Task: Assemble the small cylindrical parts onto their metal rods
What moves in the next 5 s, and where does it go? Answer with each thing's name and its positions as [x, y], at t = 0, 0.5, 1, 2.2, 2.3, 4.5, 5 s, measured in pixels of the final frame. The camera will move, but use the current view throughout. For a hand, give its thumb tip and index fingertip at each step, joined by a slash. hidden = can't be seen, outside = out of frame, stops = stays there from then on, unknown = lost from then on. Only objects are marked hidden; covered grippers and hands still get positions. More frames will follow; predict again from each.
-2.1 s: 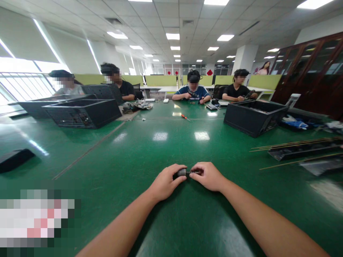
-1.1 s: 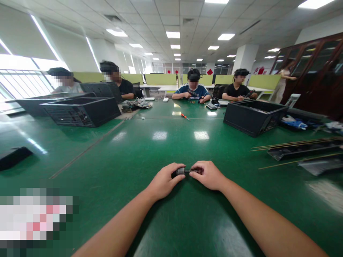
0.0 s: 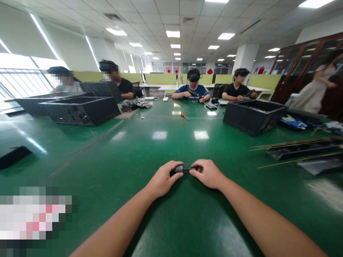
metal cylindrical rotor with shaft: [180, 168] [179, 168] [178, 168] [172, 165] [168, 165] [70, 236] [124, 204]
left hand: [182, 174]/[185, 165] [181, 173]/[184, 165] [181, 173]/[183, 165] [176, 169]/[175, 162] [173, 169]/[172, 163] unknown
right hand: [191, 172]/[190, 171] [192, 172]/[191, 170] [193, 171]/[192, 170] [194, 169]/[194, 167] [194, 169]/[194, 167] [191, 192]/[181, 185] [192, 192]/[182, 186]

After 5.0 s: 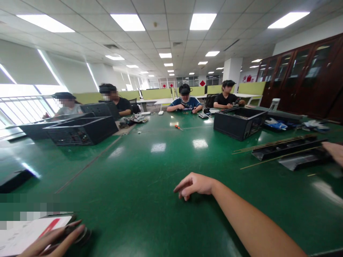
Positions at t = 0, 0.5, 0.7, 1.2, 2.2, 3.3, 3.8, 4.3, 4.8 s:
metal cylindrical rotor with shaft: [122, 211] [151, 193] [159, 188] [173, 182] [175, 179] stops
small dark cylindrical sleeve: hidden hidden hidden [180, 182] [182, 178] [183, 178] stops
right hand: [182, 197]/[174, 193] [181, 197]/[174, 191] [180, 190]/[175, 175] [181, 184]/[180, 181] [182, 181]/[181, 182] [183, 181]/[181, 182] stops

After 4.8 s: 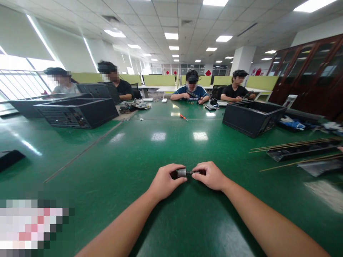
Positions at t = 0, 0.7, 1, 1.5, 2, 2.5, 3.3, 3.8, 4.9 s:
metal cylindrical rotor with shaft: [182, 172] [181, 172] [181, 172] [181, 171] [180, 171] [180, 170] [180, 170] [179, 170] [161, 160]
left hand: [185, 179]/[186, 170] [185, 179]/[186, 169] [185, 178]/[186, 169] [185, 178]/[186, 168] [184, 177]/[185, 167] [184, 177]/[185, 167] [183, 177]/[184, 167] [183, 176]/[183, 166] [162, 160]/[165, 161]

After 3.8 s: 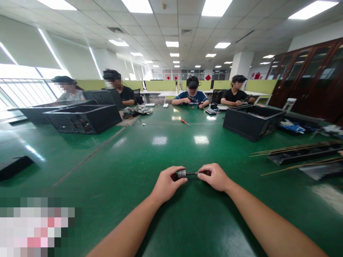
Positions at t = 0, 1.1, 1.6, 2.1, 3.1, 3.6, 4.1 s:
metal cylindrical rotor with shaft: [182, 173] [166, 164] [77, 246] outside outside outside hidden
small dark cylindrical sleeve: [199, 173] [197, 173] [194, 180] [190, 188] hidden hidden hidden
left hand: [186, 180]/[186, 170] [166, 164]/[168, 165] [84, 247]/[78, 237] [123, 256]/[120, 225] unknown
right hand: [198, 175]/[197, 177] [197, 176]/[196, 177] [197, 178]/[194, 178] [193, 197]/[186, 191] [191, 213]/[179, 208] [191, 214]/[178, 207] [191, 210]/[178, 199]

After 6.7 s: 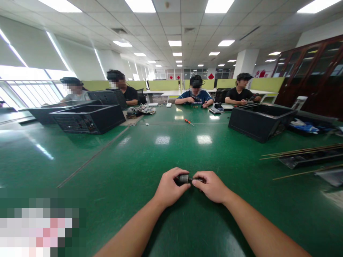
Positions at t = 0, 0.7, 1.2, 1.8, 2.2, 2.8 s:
small dark cylindrical sleeve: [192, 180] [194, 179] [195, 178] [197, 177] stops

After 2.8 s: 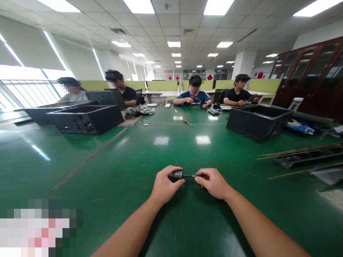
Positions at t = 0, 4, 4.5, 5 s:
metal cylindrical rotor with shaft: [178, 174] [71, 253] [71, 253] hidden
right hand: [195, 180]/[196, 183] [200, 207]/[185, 198] [200, 206]/[184, 198] [194, 198]/[181, 175]

